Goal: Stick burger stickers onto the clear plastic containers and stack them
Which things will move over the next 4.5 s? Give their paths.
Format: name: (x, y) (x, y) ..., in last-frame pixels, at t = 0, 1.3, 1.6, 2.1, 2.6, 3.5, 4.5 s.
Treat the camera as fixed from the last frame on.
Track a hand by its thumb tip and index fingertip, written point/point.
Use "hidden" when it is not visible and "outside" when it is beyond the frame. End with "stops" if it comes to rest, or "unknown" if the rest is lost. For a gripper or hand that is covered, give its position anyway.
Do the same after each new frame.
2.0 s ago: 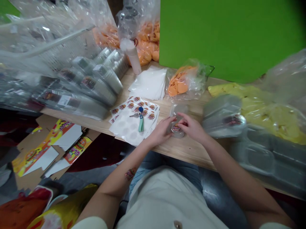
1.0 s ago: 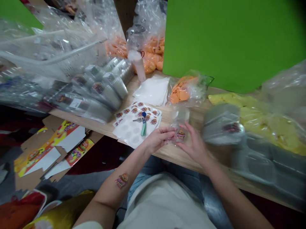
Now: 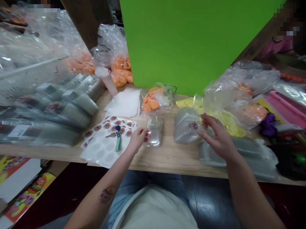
clear clamshell container with burger sticker: (200, 114) (187, 124) stops
clear clamshell container: (153, 130) (153, 130) (153, 130) (153, 130) (153, 141) stops
burger sticker: (107, 194) (107, 178) (109, 181) (151, 153) (162, 142) (151, 146) (152, 146)
left hand: (148, 129)/(148, 133) (135, 115)/(135, 113) (138, 118)/(137, 116) (143, 160)/(147, 149) (150, 157)/(146, 140) (151, 157)/(149, 140) (146, 148)/(149, 140)
right hand: (197, 133)/(201, 115) (105, 173)/(99, 172) (107, 174)/(103, 177) (151, 156)/(147, 157) (162, 142)/(162, 137) (153, 143)/(152, 134) (154, 143)/(151, 134)

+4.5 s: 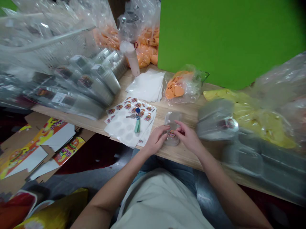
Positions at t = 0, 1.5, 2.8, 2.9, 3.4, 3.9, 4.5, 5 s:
clear clamshell container: (173, 128) (192, 131) (217, 117) stops
burger sticker: (171, 134) (192, 141) (226, 121) stops
stack of clear clamshell containers: (244, 155) (244, 155) (239, 163) (233, 162) (193, 157) (169, 141) (144, 123) (174, 127)
left hand: (167, 135)/(171, 128) (189, 137)/(184, 140) (240, 169)/(237, 173) unknown
right hand: (175, 132)/(173, 122) (191, 150)/(196, 130) (234, 193)/(243, 184) (260, 206)/(277, 198) (201, 172)/(225, 150) (181, 150)/(180, 150) (156, 144)/(151, 137) unknown

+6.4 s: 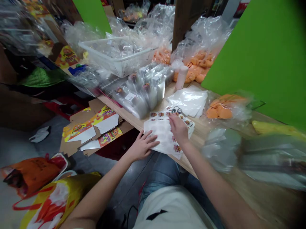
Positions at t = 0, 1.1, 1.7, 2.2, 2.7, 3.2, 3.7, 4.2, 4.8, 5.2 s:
mostly used burger sticker sheet: (163, 135) (158, 142) (156, 143) (157, 145) (158, 146) (154, 150) (164, 148) (169, 169) (169, 162) (178, 162)
burger sticker: hidden (176, 154) (175, 154) (152, 171) (152, 175) stops
burger sticker: hidden hidden hidden hidden (172, 152) (172, 152) (136, 168) stops
left hand: (149, 150)/(160, 143) (169, 158)/(172, 158) (171, 154)/(174, 154) unknown
right hand: (172, 121)/(169, 117) (173, 160)/(172, 155) (177, 154)/(175, 153) (160, 175)/(155, 165) (173, 156)/(177, 145) (180, 154)/(177, 153) (163, 190)/(159, 169) (191, 148)/(187, 131) (182, 151)/(178, 146) (187, 153)/(182, 152)

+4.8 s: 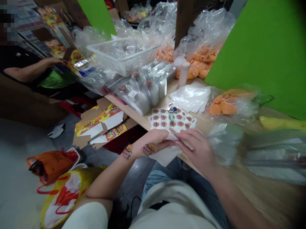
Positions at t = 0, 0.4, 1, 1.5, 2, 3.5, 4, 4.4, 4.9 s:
mostly used burger sticker sheet: (167, 151) (176, 152) (176, 166) (179, 162) (179, 156) (194, 97) stops
burger sticker: hidden hidden hidden (192, 144) (176, 141) stops
burger sticker: hidden hidden hidden hidden (192, 147) hidden (231, 135) (263, 157) (226, 147)
left hand: (174, 144)/(175, 144) (177, 149)/(171, 150) (181, 152)/(174, 151) (180, 152)/(179, 150) (177, 150)/(183, 139) (203, 77)/(201, 74) (240, 138)/(229, 122) (233, 162)/(235, 132) (219, 152)/(224, 132)
right hand: (178, 141)/(175, 136) (184, 143)/(179, 141) (181, 145)/(177, 140) (188, 134)/(185, 135) (177, 147)/(176, 125) unknown

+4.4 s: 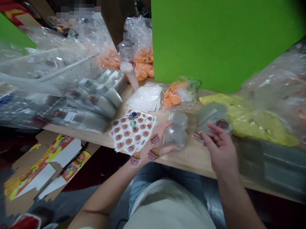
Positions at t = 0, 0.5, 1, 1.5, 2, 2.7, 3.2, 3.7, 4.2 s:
stack of clear clamshell containers: (175, 132) (175, 132) (175, 132) (175, 132) (175, 132) (175, 132) (179, 126) (173, 140) (173, 140)
burger sticker: (155, 139) (155, 139) (155, 139) (155, 139) (155, 139) (155, 139) (155, 139) (155, 139) (167, 138)
burger sticker: (198, 135) (177, 136) (175, 138) (176, 139) (179, 132) (237, 119) (222, 125) stops
clear clamshell container: (176, 130) (176, 129) (177, 130) (177, 130) (179, 124) (232, 110) (215, 119) stops
clear clamshell container: hidden hidden hidden hidden hidden (181, 120) (179, 123) (167, 145) (167, 145)
left hand: (179, 150)/(174, 124) (171, 145)/(169, 126) (169, 140)/(171, 130) (173, 138)/(172, 129) (160, 131)/(159, 128) (197, 142)/(191, 123) (172, 132)/(164, 121) (163, 137)/(164, 126) (165, 138)/(168, 126)
right hand: (200, 135)/(205, 126) (181, 132)/(183, 124) (179, 133)/(181, 126) (180, 137)/(182, 126) (177, 139)/(180, 123) (224, 129)/(227, 110) (175, 111)/(178, 106) (161, 138)/(159, 131) (165, 140)/(164, 141)

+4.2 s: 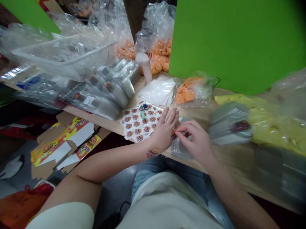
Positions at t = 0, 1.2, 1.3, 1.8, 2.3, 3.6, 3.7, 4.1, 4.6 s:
burger sticker: (162, 152) (162, 152) (162, 152) (162, 152) hidden (202, 135) (195, 136) (192, 137) (184, 137)
burger sticker: (174, 133) (184, 140) (185, 140) (184, 140) (190, 137) (244, 125) stops
clear clamshell container: (183, 135) (186, 132) (186, 132) (186, 131) (187, 130) (234, 118) stops
left hand: (176, 131)/(181, 120) (185, 151)/(184, 126) (184, 150)/(185, 129) (182, 152)/(185, 136) (182, 132)/(182, 135) (186, 118)/(189, 117) (188, 129)/(190, 122) (186, 141)/(181, 125) (180, 148)/(183, 128)
right hand: (179, 132)/(177, 133) (190, 139)/(195, 129) (190, 139)/(194, 129) (189, 145)/(203, 125) (195, 149)/(196, 132) (208, 134)/(203, 131) (200, 137)/(195, 137) (196, 133)/(197, 126) (187, 133)/(188, 124)

